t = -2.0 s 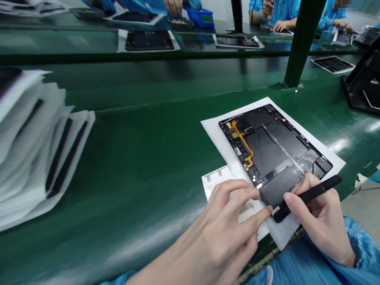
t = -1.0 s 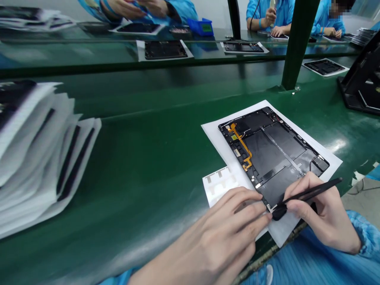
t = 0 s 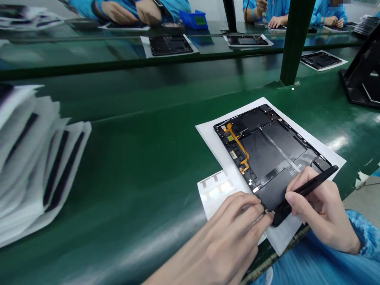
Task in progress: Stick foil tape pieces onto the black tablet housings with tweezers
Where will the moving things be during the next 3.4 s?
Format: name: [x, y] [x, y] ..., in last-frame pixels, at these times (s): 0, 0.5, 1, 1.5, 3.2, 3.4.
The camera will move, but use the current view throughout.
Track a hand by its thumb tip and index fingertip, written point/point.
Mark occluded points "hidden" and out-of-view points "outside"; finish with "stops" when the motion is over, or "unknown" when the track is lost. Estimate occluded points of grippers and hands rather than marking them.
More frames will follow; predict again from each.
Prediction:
black tweezers: [308, 188] [306, 188] [305, 189] [320, 177] [308, 208] [315, 205]
black tablet housing on white sheet: [270, 158] [270, 158] [270, 158] [270, 158] [270, 158] [279, 161]
left hand: [253, 229]/[275, 224] [254, 230]/[277, 221] [256, 229]/[277, 221] [257, 228]/[276, 221] [245, 221]/[272, 223] [237, 145]/[248, 137]
right hand: [284, 194]/[291, 203] [284, 193]/[291, 204] [282, 194]/[289, 205] [297, 179]/[301, 191] [282, 214]/[287, 225] [289, 207]/[291, 223]

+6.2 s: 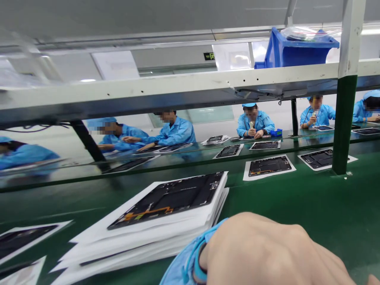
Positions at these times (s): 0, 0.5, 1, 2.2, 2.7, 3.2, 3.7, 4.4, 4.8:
black tweezers: hidden hidden [370, 251] hidden [291, 160] outside [340, 217] [292, 220] [296, 217]
black tablet housing on white sheet: [324, 158] [324, 158] [324, 158] [309, 161] [284, 167] [337, 232] [338, 240] stops
white backing sheet of foil tape pieces: outside outside outside [302, 271] outside outside outside outside outside

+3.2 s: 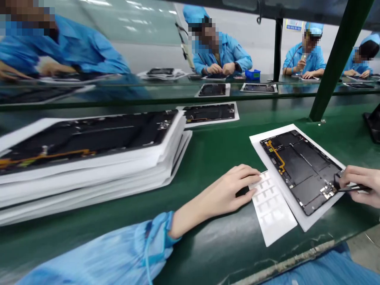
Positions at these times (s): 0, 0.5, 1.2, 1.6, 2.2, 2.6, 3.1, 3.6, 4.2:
black tweezers: [351, 188] [313, 155] [264, 159] [268, 157] [275, 149] [274, 149] [273, 150] [267, 168] [268, 167]
white backing sheet of foil tape pieces: [271, 207] [271, 211] [272, 218] [272, 214] [239, 161] [239, 149] [251, 179] stops
left hand: [255, 189]/[264, 184] [265, 204]/[269, 188] [268, 208]/[266, 176] [262, 195]/[261, 188] [228, 150]/[225, 154] [220, 144]/[217, 139] [249, 197]/[241, 206] [260, 196]/[265, 171] [262, 198]/[265, 170]
right hand: [352, 186]/[343, 191] [299, 139]/[301, 172] [251, 157]/[260, 168] [253, 154]/[265, 164] [265, 142]/[271, 154] [261, 144]/[269, 156] [261, 149]/[269, 157] [258, 168]/[265, 179] [259, 169]/[264, 177]

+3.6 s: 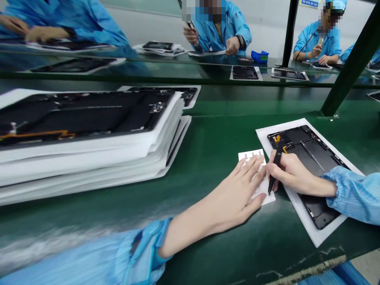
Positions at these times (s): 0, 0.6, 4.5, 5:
black tweezers: [275, 166] [276, 165] [359, 220] [360, 226]
right hand: [265, 166]/[273, 179] [266, 166]/[271, 176] [325, 212]/[330, 223] [323, 214]/[332, 226]

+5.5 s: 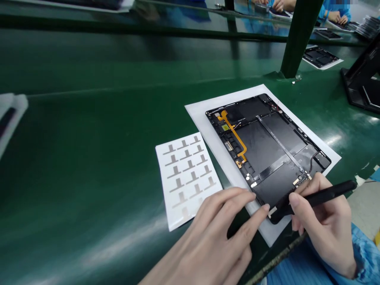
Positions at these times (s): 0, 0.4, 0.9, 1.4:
black tweezers: [318, 197] [313, 197] [328, 223] [320, 215]
right hand: [289, 195]/[296, 216] [287, 193]/[293, 215] [288, 211]/[297, 229] [285, 217]/[295, 226]

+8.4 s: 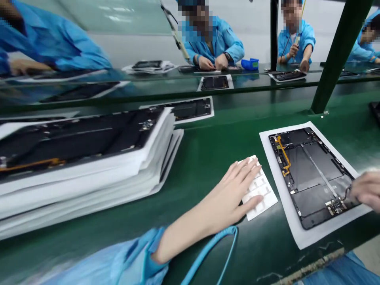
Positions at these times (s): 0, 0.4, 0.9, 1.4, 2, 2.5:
black tweezers: hidden [276, 177] [275, 180] [272, 180] [340, 191] [363, 218]
left hand: [260, 197]/[262, 169] [268, 213]/[271, 171] [260, 218]/[271, 179] [261, 218]/[273, 178] [281, 237]/[289, 233] [309, 253]/[310, 248]

